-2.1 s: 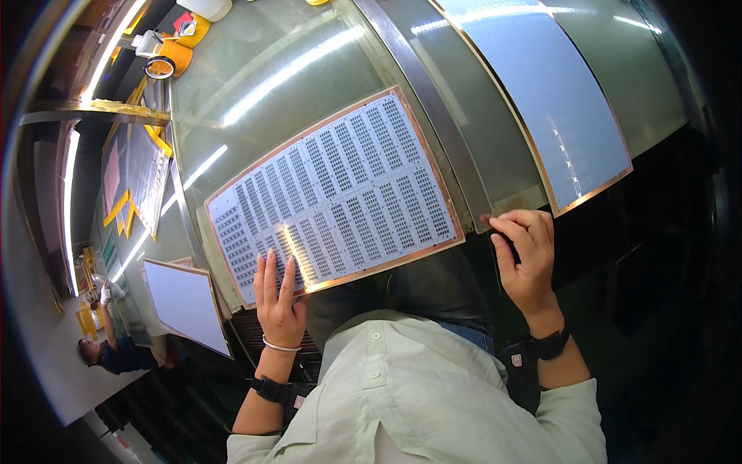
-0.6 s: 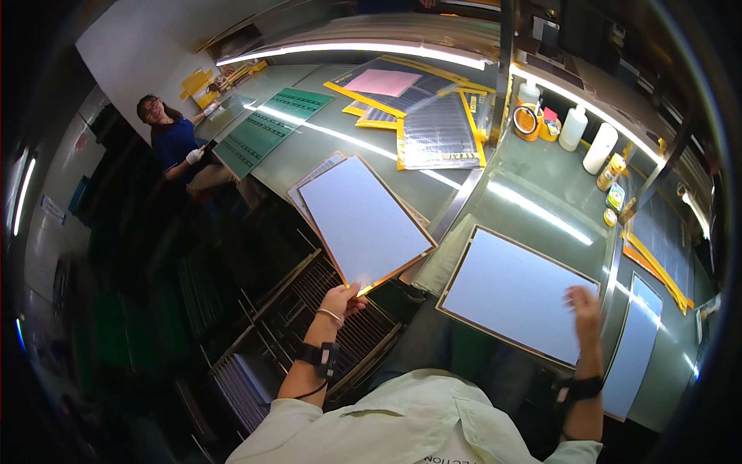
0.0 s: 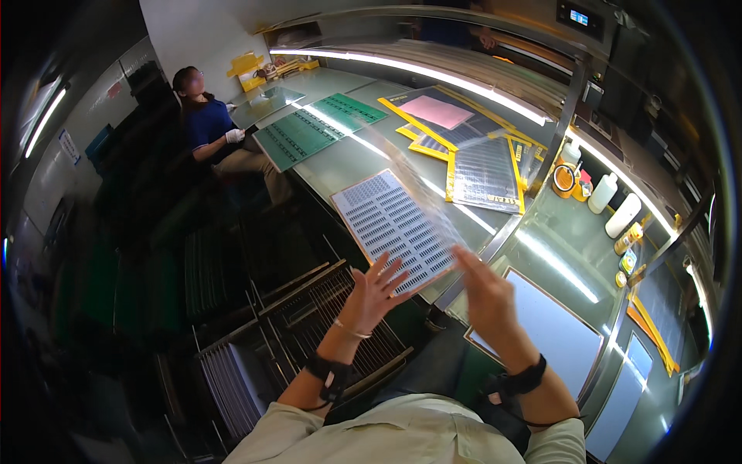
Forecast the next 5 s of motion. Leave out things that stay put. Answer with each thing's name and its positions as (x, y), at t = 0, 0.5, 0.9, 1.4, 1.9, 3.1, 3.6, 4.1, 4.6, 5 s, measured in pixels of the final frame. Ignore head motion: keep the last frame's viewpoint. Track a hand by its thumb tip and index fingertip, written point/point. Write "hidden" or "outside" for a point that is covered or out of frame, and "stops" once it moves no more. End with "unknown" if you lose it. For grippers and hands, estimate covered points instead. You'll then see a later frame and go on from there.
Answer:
blue copper-edged panel: (420, 215) (407, 261) (405, 267) (260, 322) (305, 344) (317, 332) hidden hidden hidden hidden
transparent film with black pattern: (420, 215) (406, 261) (402, 244) (599, 193) (578, 311) (567, 332) (530, 348) (539, 343) stops
left hand: (372, 266)/(398, 263) (370, 282)/(405, 275) (388, 282)/(402, 282) (275, 342)/(274, 344) (319, 359)/(317, 363) (333, 350)/(326, 350) (432, 342)/(430, 351) (465, 341)/(464, 339) (459, 333)/(457, 329) (457, 329)/(455, 325)
right hand: (467, 281)/(461, 257) (416, 350)/(416, 333) (459, 272)/(453, 279) (659, 309)/(652, 299) (610, 379)/(615, 371) (602, 388)/(607, 378) (582, 412)/(583, 406) (574, 411)/(575, 414) (567, 412)/(570, 415) (565, 411)/(567, 415)

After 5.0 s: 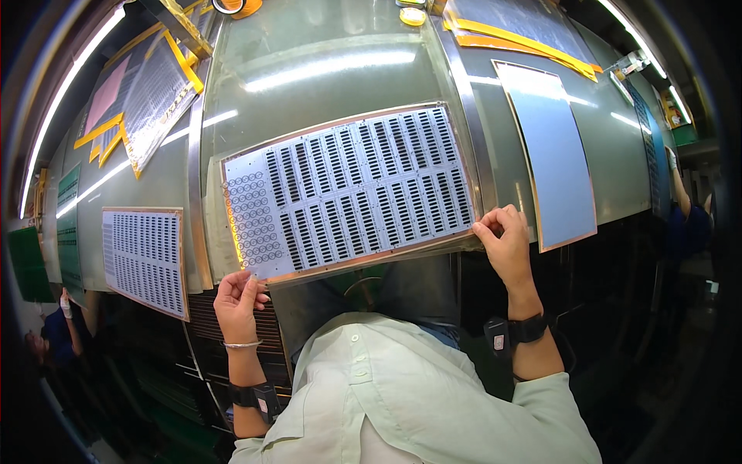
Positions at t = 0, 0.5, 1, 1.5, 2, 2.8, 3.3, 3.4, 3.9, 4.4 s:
blue copper-edged panel: (348, 190) (348, 190) (348, 190) (348, 190) (346, 194) (342, 195) (339, 195) (339, 195) (335, 211) (335, 209)
transparent film with black pattern: (348, 191) (345, 193) (343, 193) (343, 195) (346, 194) (344, 195) (341, 197) (341, 197) (336, 211) (334, 215)
left hand: (255, 278)/(253, 272) (256, 278)/(254, 275) (260, 275)/(253, 278) (260, 274)/(250, 252) (259, 279)/(266, 254) (264, 181)/(240, 158) (253, 186)/(242, 162) (254, 187)/(242, 163) (247, 198)/(230, 172) (425, 195)/(432, 159)
right hand: (479, 226)/(487, 228) (479, 225)/(490, 229) (485, 222)/(495, 224) (486, 226)/(494, 202) (457, 142)/(447, 118) (459, 136)/(450, 106) (452, 130)/(446, 106) (452, 129)/(447, 108) (438, 163)/(444, 127) (436, 190)/(450, 147)

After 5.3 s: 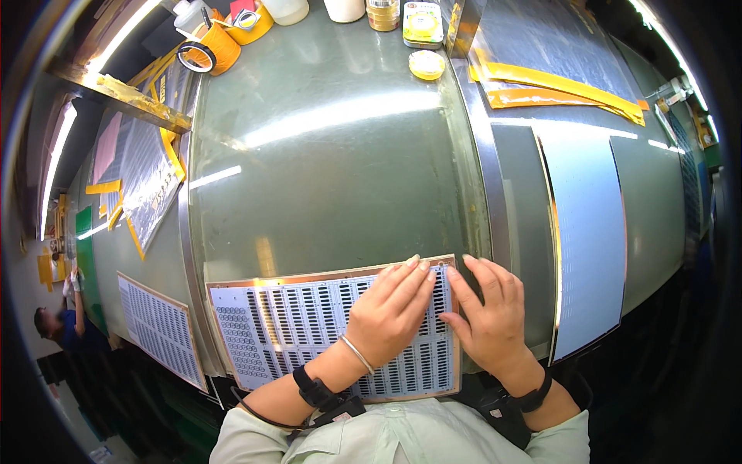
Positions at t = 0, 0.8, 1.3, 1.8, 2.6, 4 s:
left hand: (423, 302)/(438, 275) (432, 278)/(421, 272) (435, 269)/(432, 253) (427, 296)/(439, 261) (436, 304)/(438, 256) (431, 312)/(437, 277)
right hand: (450, 313)/(458, 269) (444, 311)/(453, 298) (440, 328)/(453, 279) (440, 328)/(450, 279) (448, 308)/(450, 271) (441, 319)/(452, 276)

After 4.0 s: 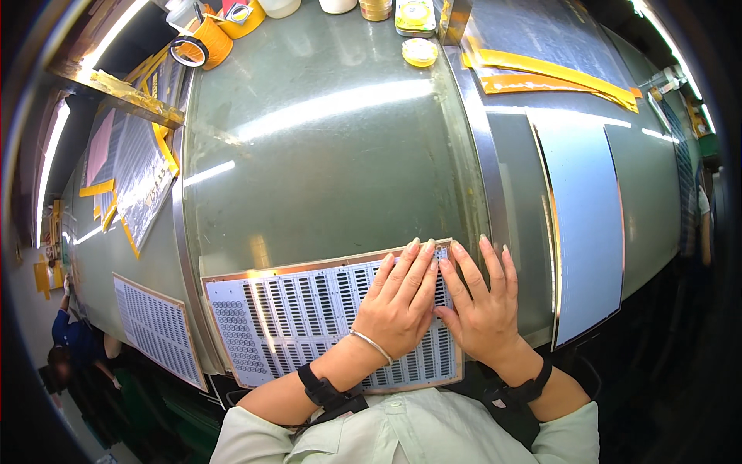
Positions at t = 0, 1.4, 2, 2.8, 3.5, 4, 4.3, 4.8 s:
blue copper-edged panel: (334, 319) (332, 324) (335, 312) (324, 328) (327, 320) (323, 309) (328, 282) (331, 300)
transparent film with black pattern: (334, 319) (336, 321) (337, 308) (326, 325) (327, 320) (323, 309) (328, 282) (331, 300)
left hand: (431, 299)/(436, 263) (452, 298)/(451, 257) (464, 348)/(466, 306) (253, 295)/(215, 272) (319, 299)/(266, 263) (276, 291)/(232, 263) (279, 262)/(244, 229) (285, 276)/(249, 245)
right hand: (441, 305)/(451, 261) (457, 366)/(475, 338) (462, 358)/(455, 365) (445, 321)/(461, 284) (390, 314)/(395, 267) (391, 287)/(395, 238) (398, 254)/(402, 206) (401, 270)/(394, 232)

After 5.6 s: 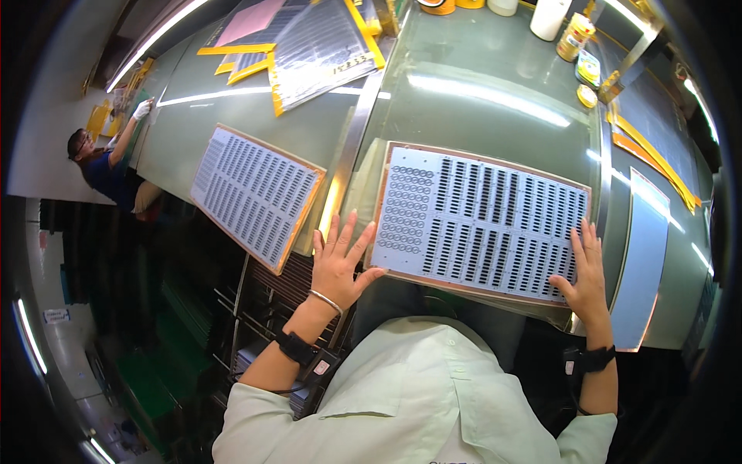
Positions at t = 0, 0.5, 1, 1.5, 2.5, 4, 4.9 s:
left hand: (387, 269)/(374, 223) (375, 258)/(362, 220) (373, 262)/(365, 223) unknown
right hand: (555, 276)/(578, 227) (582, 299)/(595, 269) (571, 318)/(572, 298) (570, 326)/(571, 300) (555, 329)/(553, 306) (564, 323)/(572, 299) (586, 82)/(589, 75)

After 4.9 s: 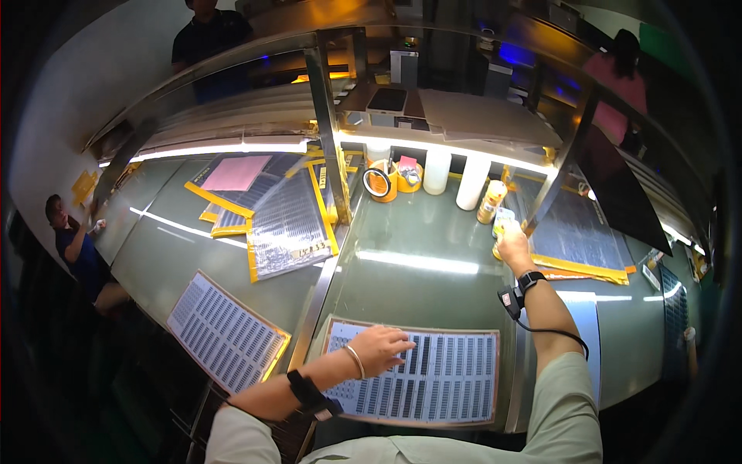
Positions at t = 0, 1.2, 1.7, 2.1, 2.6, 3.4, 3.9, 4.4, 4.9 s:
small yellowish tape roll: (502, 227) (371, 383) (333, 420) (334, 432) (346, 432) (354, 434) (359, 431) (369, 438) (371, 436)
left hand: (402, 360)/(417, 344) (365, 399)/(368, 385) (321, 420)/(330, 409) (322, 430)/(340, 426) (339, 430)/(355, 426) (351, 427)/(364, 428) (357, 423)/(373, 428) (373, 427)/(384, 430) (373, 441)/(374, 440)
right hand: (503, 234)/(506, 226) (400, 402)/(398, 398) (339, 427)/(328, 419) (339, 445)/(333, 436) (357, 445)/(360, 438) (368, 435)/(370, 439) (382, 433)/(384, 423) (383, 449)/(389, 442) (384, 442)/(389, 441)

